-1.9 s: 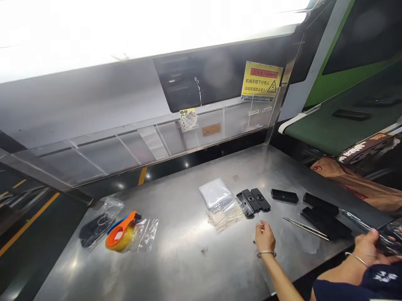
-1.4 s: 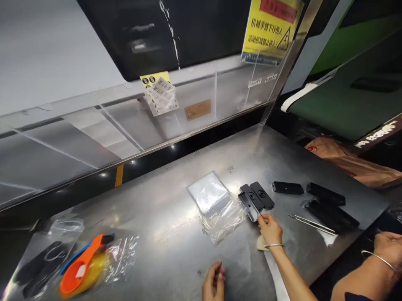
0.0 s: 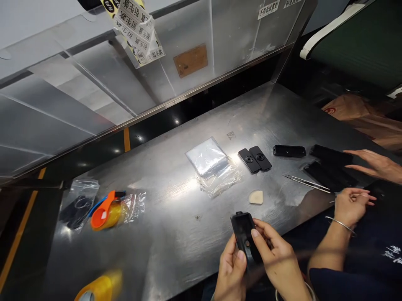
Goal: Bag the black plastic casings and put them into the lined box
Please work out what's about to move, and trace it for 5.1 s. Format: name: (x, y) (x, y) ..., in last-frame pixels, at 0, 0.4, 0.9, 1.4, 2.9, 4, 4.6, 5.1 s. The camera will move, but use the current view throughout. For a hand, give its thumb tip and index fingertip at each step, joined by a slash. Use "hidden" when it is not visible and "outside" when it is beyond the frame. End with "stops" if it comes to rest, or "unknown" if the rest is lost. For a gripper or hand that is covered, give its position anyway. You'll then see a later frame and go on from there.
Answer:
black plastic casing: (247, 242) (243, 261) (231, 261) (227, 259) (213, 267) (212, 247) (217, 237) (222, 210)
left hand: (244, 253)/(245, 228) (242, 279)/(242, 246) (223, 266)/(226, 243) (223, 258)/(230, 240) (216, 298)/(210, 241) (218, 260)/(214, 234) (220, 232)/(231, 236) (215, 192)/(217, 196)
right hand: (254, 230)/(250, 224) (248, 249)/(245, 249) (247, 276)/(239, 241) (240, 267)/(235, 240) (225, 239)/(221, 225) (222, 240)/(218, 235) (233, 235)/(223, 228) (235, 223)/(229, 219)

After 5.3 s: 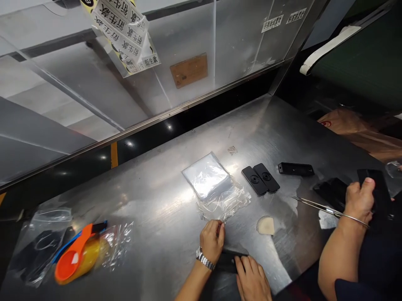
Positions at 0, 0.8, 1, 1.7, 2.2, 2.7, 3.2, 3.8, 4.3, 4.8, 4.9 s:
black plastic casing: (266, 178) (266, 175) (272, 181) (250, 243) (254, 282) (251, 290) (200, 251) (179, 263) (182, 254) stops
black plastic casing: (254, 181) (254, 181) (254, 181) (254, 181) (254, 181) (254, 181) (254, 181) (256, 210) (245, 295) outside outside
left hand: (222, 225)/(225, 227) (227, 237)/(230, 234) (231, 229)/(231, 221) (232, 222)/(236, 217) (220, 232)/(237, 229) (219, 240)/(232, 239) (203, 247)/(196, 235) (194, 240)/(185, 228) (226, 264)/(223, 239) (215, 284)/(229, 260) outside/(234, 270)
right hand: (242, 270)/(234, 258) (264, 177)/(270, 173) (269, 186)/(277, 180) (255, 256)/(249, 235) (257, 267)/(241, 274) (254, 275)/(237, 284) (235, 251)/(231, 231) (264, 216)/(250, 215) (262, 299)/(242, 299) outside outside

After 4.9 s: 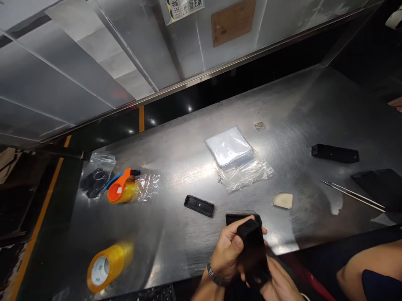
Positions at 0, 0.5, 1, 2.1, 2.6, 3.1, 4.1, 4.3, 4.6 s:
black plastic casing: (253, 253) (255, 266) (257, 285) outside outside (228, 243) (249, 219) (244, 214) (250, 217)
left hand: (240, 235)/(252, 217) (253, 282)/(259, 241) outside/(266, 258) outside outside/(250, 282) (211, 219)/(220, 229) (239, 189)/(235, 178) (236, 182)/(237, 178) (232, 181)/(236, 175)
right hand: (263, 251)/(249, 253) (265, 272)/(259, 249) (272, 282)/(263, 261) (266, 284)/outside (252, 274)/(247, 271) unknown

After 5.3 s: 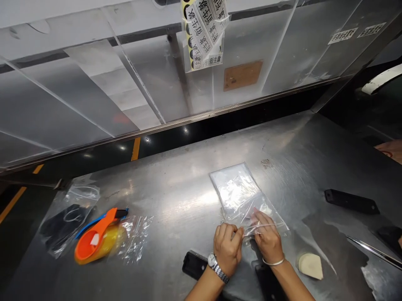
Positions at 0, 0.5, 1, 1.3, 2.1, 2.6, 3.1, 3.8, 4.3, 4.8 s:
black plastic casing: (269, 283) (269, 283) (269, 283) (269, 283) (269, 283) (269, 283) (269, 283) outside outside outside
clear plastic bag: (250, 224) (257, 245) (263, 268) outside outside outside (277, 296) (265, 292) outside outside
left hand: (239, 235)/(245, 227) (262, 258)/(269, 257) (263, 253)/(261, 250) outside/(286, 293) outside outside (261, 300)/(263, 298) (258, 281)/(260, 286) (270, 287)/(272, 286) (275, 286)/(277, 280)
right hand: (254, 225)/(249, 217) (262, 238)/(258, 236) outside/(269, 288) (298, 292)/(284, 281) outside outside outside outside outside outside

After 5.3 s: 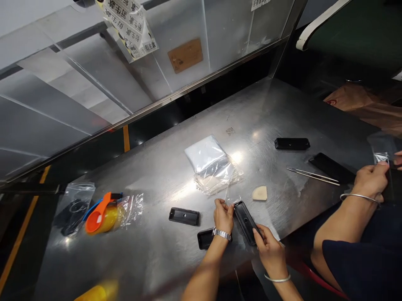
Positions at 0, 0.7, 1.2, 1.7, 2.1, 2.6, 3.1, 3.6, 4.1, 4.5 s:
black plastic casing: (247, 223) (240, 226) (230, 265) (211, 275) (206, 266) (200, 252) (192, 252) (184, 253) (180, 251) (179, 254)
clear plastic bag: (236, 217) (237, 218) (234, 240) (228, 245) (223, 245) (220, 243) (216, 245) (210, 246) stops
left hand: (231, 204)/(226, 201) (226, 202)/(234, 208) (223, 226)/(231, 225) (222, 251)/(231, 247) (217, 249)/(224, 241) (211, 249)/(220, 245) (208, 254)/(216, 249) (201, 253)/(211, 248) (200, 253)/(209, 248) (200, 256)/(209, 250)
right hand: (255, 230)/(255, 226) (250, 237)/(249, 229) (255, 247)/(249, 240) (236, 255)/(232, 255) (233, 243)/(236, 251) (227, 249)/(227, 241) (227, 251)/(219, 250) (224, 256)/(218, 251) (223, 257)/(212, 246) (222, 258)/(213, 253)

